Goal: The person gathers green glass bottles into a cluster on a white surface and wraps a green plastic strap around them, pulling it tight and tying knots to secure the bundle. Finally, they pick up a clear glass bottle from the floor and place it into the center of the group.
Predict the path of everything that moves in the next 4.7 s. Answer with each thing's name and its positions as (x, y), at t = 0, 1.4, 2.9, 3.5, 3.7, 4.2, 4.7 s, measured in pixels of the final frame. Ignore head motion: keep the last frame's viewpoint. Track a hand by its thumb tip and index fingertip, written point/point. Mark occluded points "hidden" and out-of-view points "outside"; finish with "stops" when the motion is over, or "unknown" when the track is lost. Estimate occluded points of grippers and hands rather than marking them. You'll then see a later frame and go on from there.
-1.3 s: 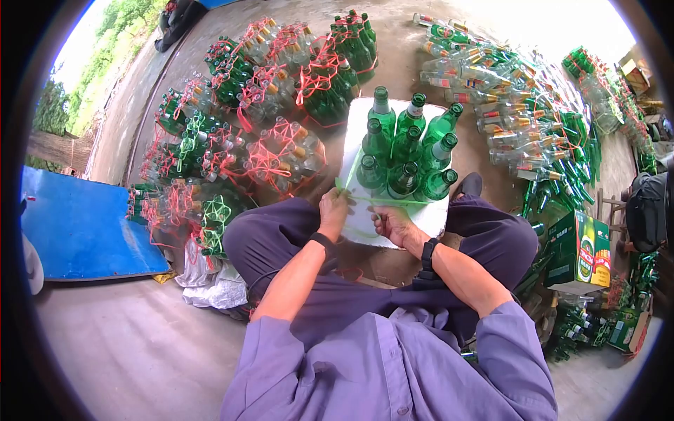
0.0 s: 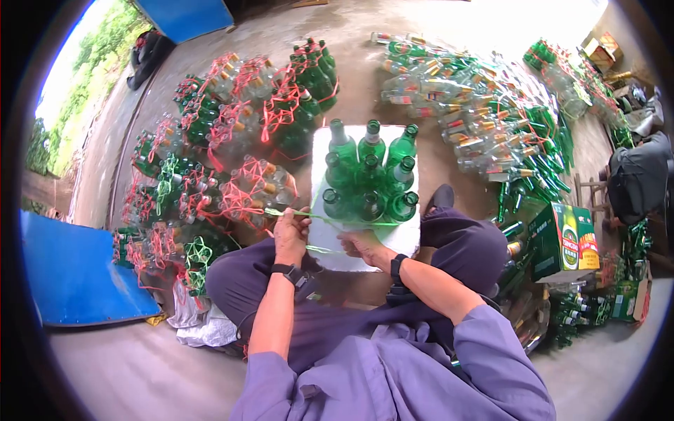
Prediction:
green plastic strap: (335, 222) (339, 223) (351, 231) (351, 231) (349, 229) (350, 227) (342, 224)
left hand: (289, 209)/(293, 210) (294, 190)/(299, 194) (331, 218)/(325, 222) (323, 215)/(321, 220) (323, 216)/(320, 221) (335, 222)/(333, 225) (336, 222)/(335, 230)
right hand: (340, 235)/(341, 238) (369, 231)/(372, 232) (350, 234)/(350, 248) (362, 233)/(363, 241) (364, 229)/(363, 235) (356, 240)/(357, 245) (334, 242)/(337, 254)

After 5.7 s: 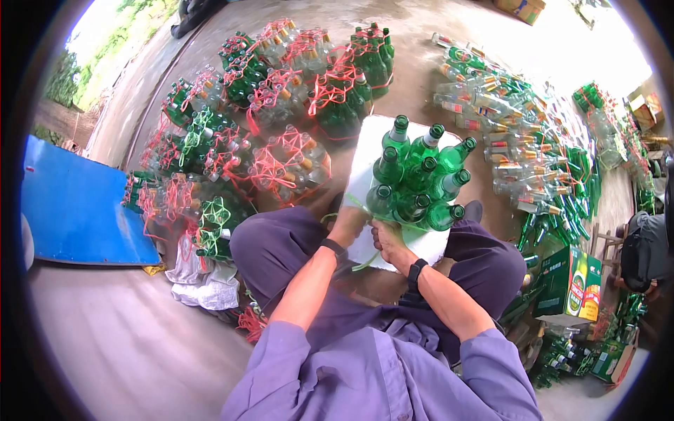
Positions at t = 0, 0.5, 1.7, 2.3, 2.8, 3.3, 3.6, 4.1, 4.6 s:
left hand: (363, 223)/(368, 222) (363, 216)/(364, 215) (370, 216)/(365, 213) (373, 221)/(370, 223) (371, 220)/(370, 219) (373, 224)/(371, 221) stops
right hand: (371, 220)/(371, 225) (373, 223)/(372, 227) (382, 226)/(383, 231) (383, 227)/(382, 230) (382, 232)/(383, 235) (366, 242)/(363, 246) (363, 248)/(361, 251) (372, 233)/(372, 225) (375, 235)/(371, 239)

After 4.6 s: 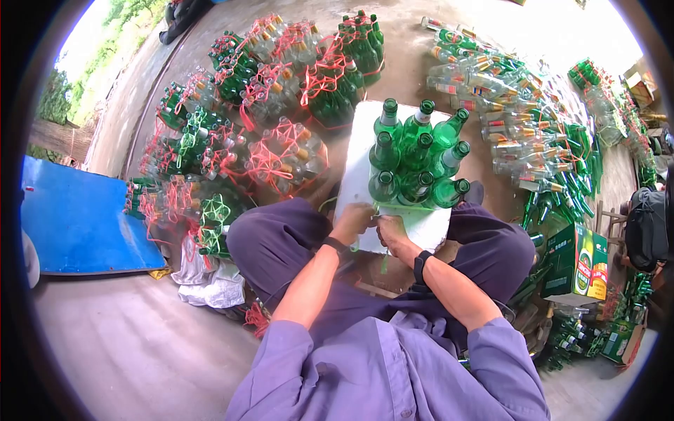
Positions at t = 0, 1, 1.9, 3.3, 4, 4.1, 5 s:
left hand: (375, 208)/(375, 214) (374, 215)/(372, 210) (374, 216)/(376, 215) (375, 212)/(373, 209) (373, 214)/(372, 215) (373, 217)/(372, 217) (357, 202)/(354, 198)
right hand: (375, 220)/(371, 224) (373, 215)/(375, 225) (380, 208)/(379, 215) (384, 213)/(382, 210) (379, 213)/(377, 209) (380, 212)/(378, 210) (386, 207)/(389, 210)

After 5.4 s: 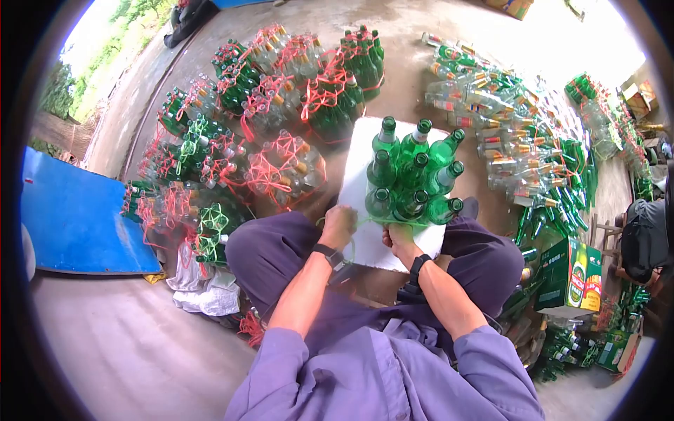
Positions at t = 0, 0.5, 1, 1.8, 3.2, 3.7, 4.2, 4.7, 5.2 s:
green plastic strap: (373, 220) (367, 216) (362, 221) (324, 218) (376, 221) (392, 231) (373, 224) (279, 196) (307, 172)
left hand: (349, 212)/(350, 213) (326, 189)/(324, 187) (347, 226)/(351, 221) (284, 209)/(287, 207) (375, 249)/(374, 248) (412, 283)/(415, 268) (323, 212)/(332, 208) (213, 164)/(224, 159) (245, 148)/(244, 156)
right hand: (384, 222)/(387, 225) (381, 232)/(384, 236) (359, 225)/(351, 230) (385, 220)/(357, 216) (404, 204)/(398, 202) (421, 218)/(415, 211) (409, 242)/(412, 242) (411, 233)/(419, 237) (432, 221)/(419, 233)

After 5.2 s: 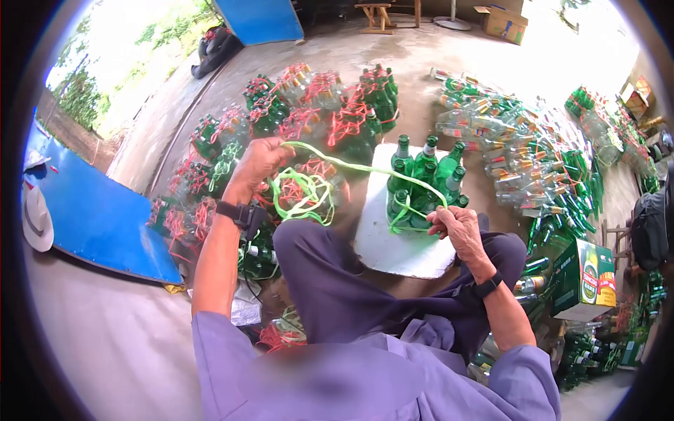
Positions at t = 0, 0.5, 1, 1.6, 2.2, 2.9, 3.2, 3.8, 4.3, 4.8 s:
green plastic strap: (342, 168) (449, 136) (471, 154) (428, 213) (414, 206) (388, 220) (386, 234) (384, 242) (388, 246) (393, 241)
left hand: (294, 148)/(293, 156) (404, 118)/(397, 136) (432, 126)/(415, 137) (389, 155)/(384, 165) (367, 194)/(368, 201) (381, 216)/(386, 218) (373, 260)/(377, 255) (372, 281)/(369, 275) (385, 298)/(384, 289) (382, 295)/(381, 281)
right hand: (440, 208)/(431, 221) (473, 208)/(460, 216) (477, 204)/(469, 212) (468, 206)/(463, 212) (412, 237)/(406, 232) (385, 257)/(385, 265) (387, 257)/(386, 268) (391, 248)/(385, 260) (394, 244)/(384, 247) (403, 244)/(392, 239)

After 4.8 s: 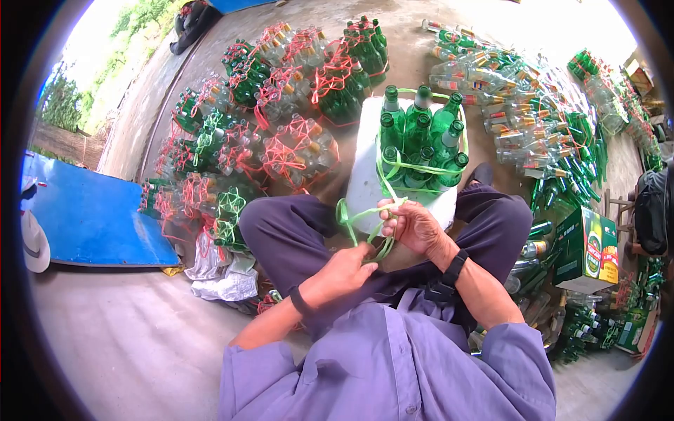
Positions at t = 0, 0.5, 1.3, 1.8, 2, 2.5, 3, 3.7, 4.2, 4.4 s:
green plastic strap: (383, 206) (381, 209) (378, 213) (369, 214) (365, 211) (367, 210) (367, 225) (369, 219) (373, 218) (374, 222)
left hand: (373, 267)/(372, 251) (359, 238)/(365, 238) (354, 243)/(361, 239) (332, 212)/(339, 211) (324, 208)/(330, 206) (316, 205)/(319, 201) (317, 250)/(313, 247) (331, 255)/(331, 259) (375, 283)/(376, 273) (375, 271)/(373, 260)
right hand: (394, 210)/(382, 205) (394, 213)/(380, 207) (392, 201)/(371, 207) (390, 199)/(371, 212) (385, 206)/(370, 217) (386, 215)/(380, 218) (388, 205)/(383, 213) (384, 203)/(379, 215) (376, 222)/(371, 216) (376, 236)/(368, 224)

